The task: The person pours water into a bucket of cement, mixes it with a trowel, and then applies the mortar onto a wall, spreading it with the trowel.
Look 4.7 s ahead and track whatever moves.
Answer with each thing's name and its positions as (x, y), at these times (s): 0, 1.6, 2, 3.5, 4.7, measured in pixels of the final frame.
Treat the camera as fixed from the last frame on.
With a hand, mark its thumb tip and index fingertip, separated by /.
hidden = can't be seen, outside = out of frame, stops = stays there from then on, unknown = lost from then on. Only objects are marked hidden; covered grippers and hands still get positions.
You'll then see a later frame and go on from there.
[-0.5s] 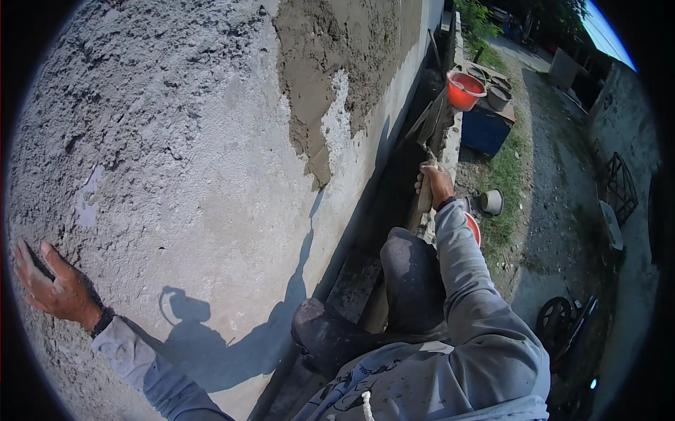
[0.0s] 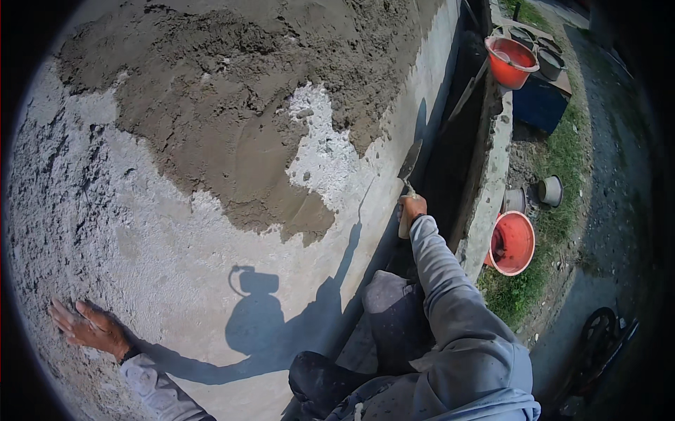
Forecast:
metal trowel with wooden handle: (407, 181) (393, 125) (404, 157) (348, 81) (294, 64)
right hand: (400, 200)/(403, 200) (386, 136)/(387, 139) (393, 165)/(393, 167) (363, 108)/(373, 92) (333, 93)/(339, 71)

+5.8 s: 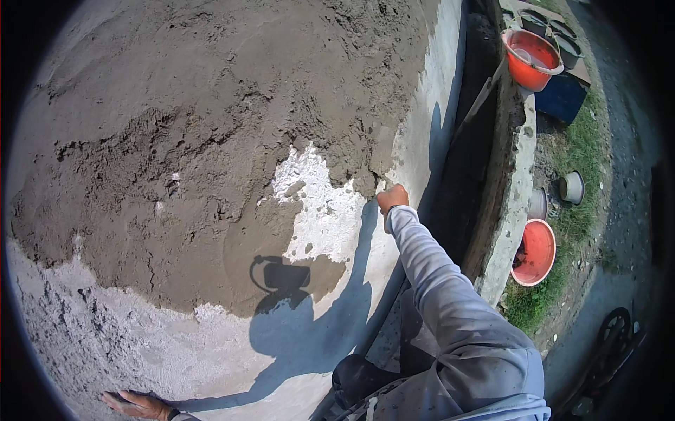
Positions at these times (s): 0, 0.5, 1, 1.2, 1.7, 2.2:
metal trowel with wooden handle: (382, 171) (300, 140) (369, 177) (380, 225) (403, 289) (529, 344)
left hand: (120, 393)/(104, 396) (124, 390)/(109, 394) (126, 393)/(110, 398) (125, 387)/(110, 387) (140, 386)/(124, 385) (154, 383)/(128, 382)
right hand: (384, 194)/(389, 194) (315, 184)/(314, 171) (367, 208)/(370, 204) (373, 243)/(372, 241) (395, 305)/(392, 309) (508, 381)/(512, 374)

